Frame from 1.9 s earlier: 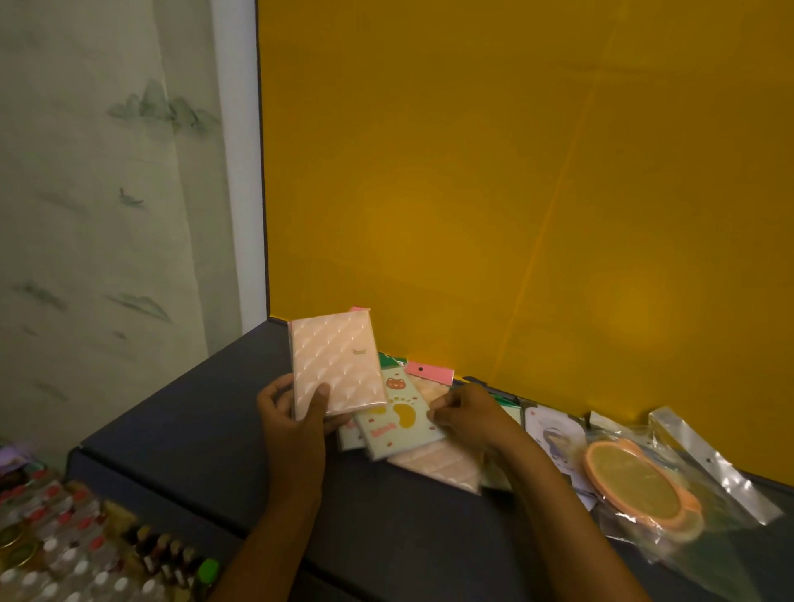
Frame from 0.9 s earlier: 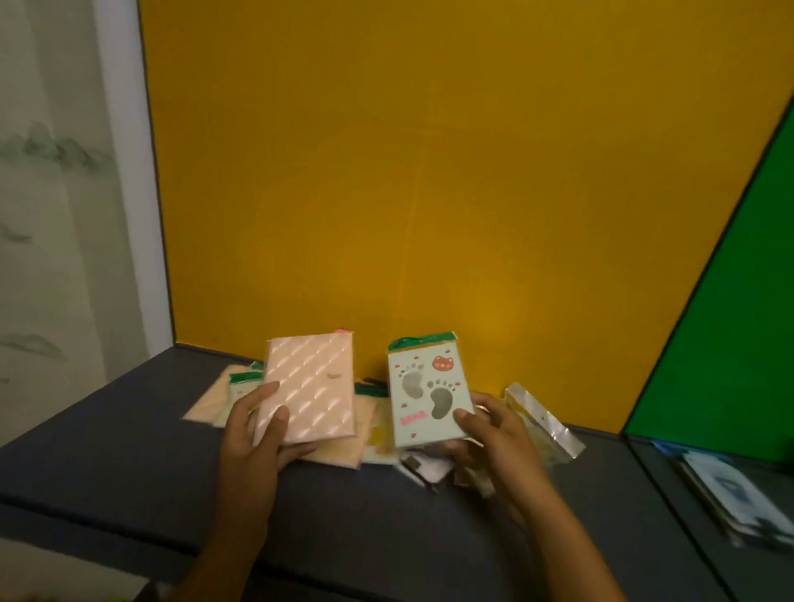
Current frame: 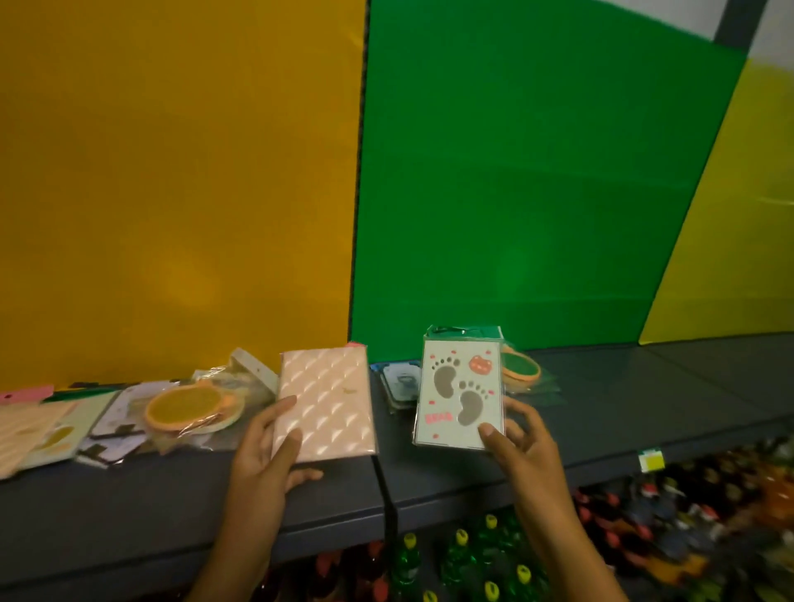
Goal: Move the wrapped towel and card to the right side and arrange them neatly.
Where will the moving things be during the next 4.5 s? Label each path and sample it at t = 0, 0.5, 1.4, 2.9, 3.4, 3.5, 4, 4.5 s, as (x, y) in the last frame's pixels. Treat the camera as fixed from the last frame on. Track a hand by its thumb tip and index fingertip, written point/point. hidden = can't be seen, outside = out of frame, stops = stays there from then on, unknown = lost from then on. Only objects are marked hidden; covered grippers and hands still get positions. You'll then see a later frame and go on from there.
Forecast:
pink quilted wrapped packet: (325, 403) (433, 353) (585, 340) (584, 372) stops
wrapped footprint card with red bear: (460, 389) (537, 354) (692, 339) (633, 330) (655, 346) (661, 350) (647, 362) (661, 358)
left hand: (297, 430)/(298, 401) (414, 368)/(412, 344) (585, 357)/(571, 336) (596, 376)/(578, 366) (605, 371)/(593, 351) (612, 364)/(599, 350) (615, 369)/(604, 361) (618, 354)/(602, 343)
right hand: (481, 428)/(492, 403) (558, 384)/(568, 364) (717, 360)/(728, 339) (646, 346)/(642, 330) (669, 355)/(662, 342) (674, 357)/(668, 345) (663, 367)/(653, 359) (654, 350)/(644, 336)

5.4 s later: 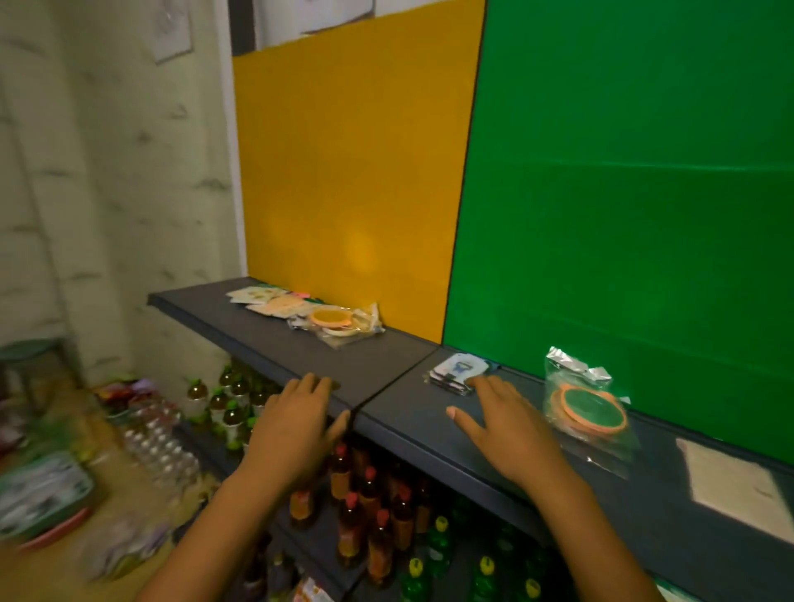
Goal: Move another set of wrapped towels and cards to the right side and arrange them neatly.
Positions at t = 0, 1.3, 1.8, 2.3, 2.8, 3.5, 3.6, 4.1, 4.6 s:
wrapped footprint card with red bear: (257, 295) (257, 295) (257, 295) (256, 294) (254, 289) (242, 279) stops
pink quilted wrapped packet: (283, 305) (283, 305) (283, 305) (283, 305) (283, 305) (276, 303) (276, 303) (277, 289) (288, 284)
left hand: (353, 406)/(342, 377) (215, 304)/(207, 291) (220, 285)/(217, 276) (238, 288)/(233, 287) (226, 284)/(232, 284) (215, 277)/(220, 277) stops
right hand: (449, 403)/(465, 378) (273, 295)/(284, 288) (263, 284)/(276, 277) (272, 293)/(286, 287) (259, 288)/(292, 297) (253, 301)/(279, 291) (252, 303)/(277, 291) (261, 283)/(271, 281) (285, 280)/(289, 272)

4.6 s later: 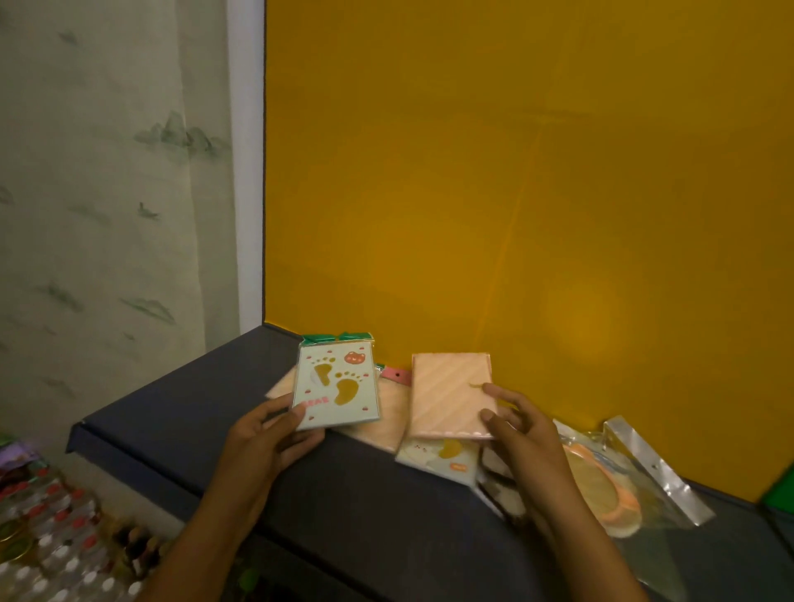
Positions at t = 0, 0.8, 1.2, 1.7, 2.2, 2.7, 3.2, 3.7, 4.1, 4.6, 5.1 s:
wrapped footprint card with red bear: (336, 381) (763, 560) outside outside outside outside outside outside outside outside outside
pink quilted wrapped packet: (452, 396) outside outside hidden outside outside outside outside stops
left hand: (305, 408)/(306, 394) outside/(741, 597) outside outside outside outside outside outside outside outside outside
right hand: (484, 411)/(485, 386) outside unknown

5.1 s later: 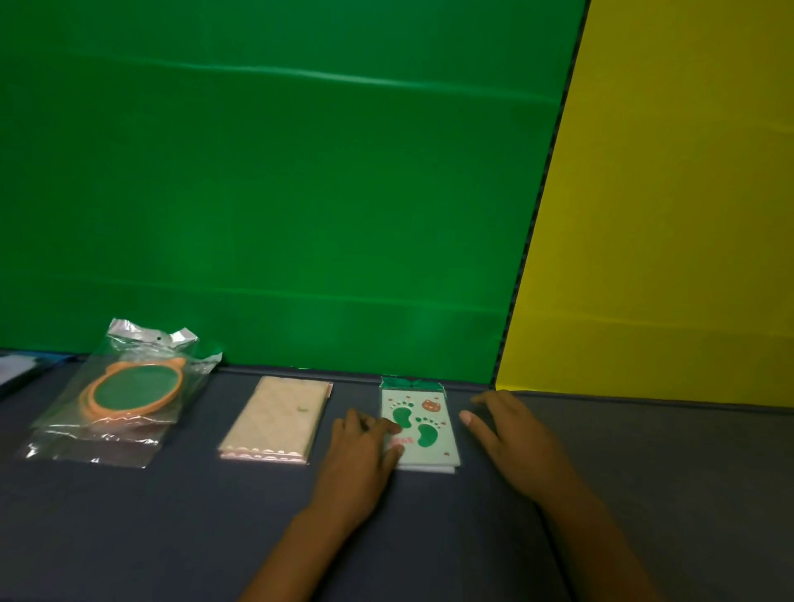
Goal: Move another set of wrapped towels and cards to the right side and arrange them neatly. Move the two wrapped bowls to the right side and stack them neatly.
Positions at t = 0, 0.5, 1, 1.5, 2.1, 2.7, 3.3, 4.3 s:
wrapped footprint card with red bear: (417, 425) (399, 425) stops
left hand: (403, 441)/(398, 416) (253, 413)/(246, 377) outside outside outside outside outside outside
right hand: (465, 410)/(470, 396) (354, 405)/(373, 375) outside/(54, 421) outside outside outside outside outside

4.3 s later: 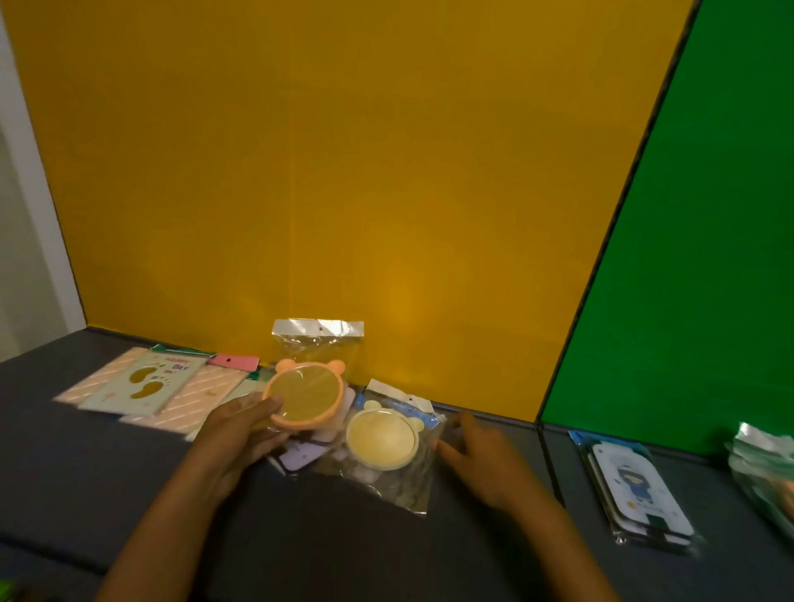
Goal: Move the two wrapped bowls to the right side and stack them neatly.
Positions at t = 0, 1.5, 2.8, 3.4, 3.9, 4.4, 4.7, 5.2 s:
wrapped orange bear-eared round mirror: (305, 393) (459, 448) (763, 470) (744, 467) (793, 492) outside outside outside
wrapped cream bear-eared round mirror: (382, 438) (676, 520) outside outside outside outside stops
left hand: (286, 400)/(282, 396) (435, 469)/(422, 439) (776, 490)/(754, 459) (773, 490)/(745, 460) outside outside outside outside
right hand: (432, 437)/(442, 419) (681, 519)/(746, 456) outside outside outside outside outside outside

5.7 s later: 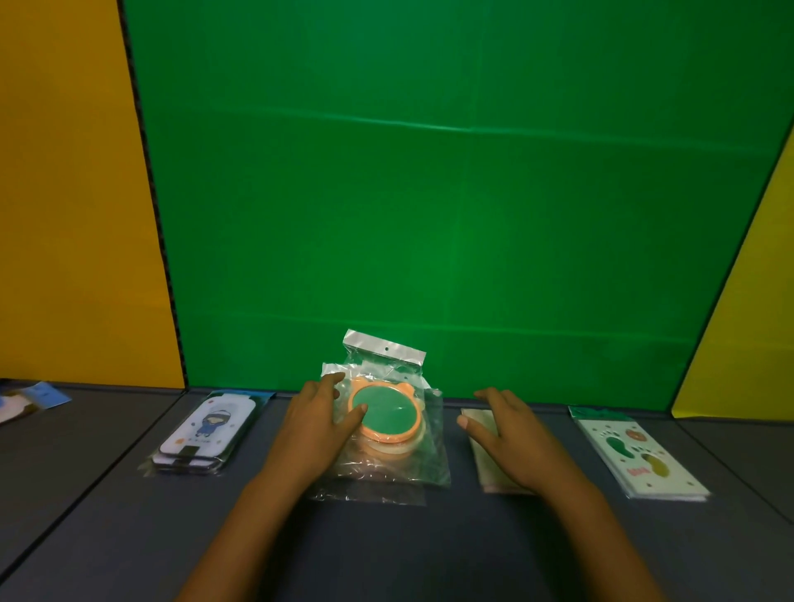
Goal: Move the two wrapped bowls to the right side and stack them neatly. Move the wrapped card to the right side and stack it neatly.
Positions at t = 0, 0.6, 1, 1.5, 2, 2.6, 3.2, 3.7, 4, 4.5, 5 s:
left hand: (365, 404)/(345, 370) (267, 417)/(248, 380) (54, 462)/(39, 415) outside outside outside outside outside outside outside outside
right hand: (460, 414)/(474, 390) (390, 411)/(405, 378) (204, 433)/(242, 390) outside outside outside outside outside outside outside outside

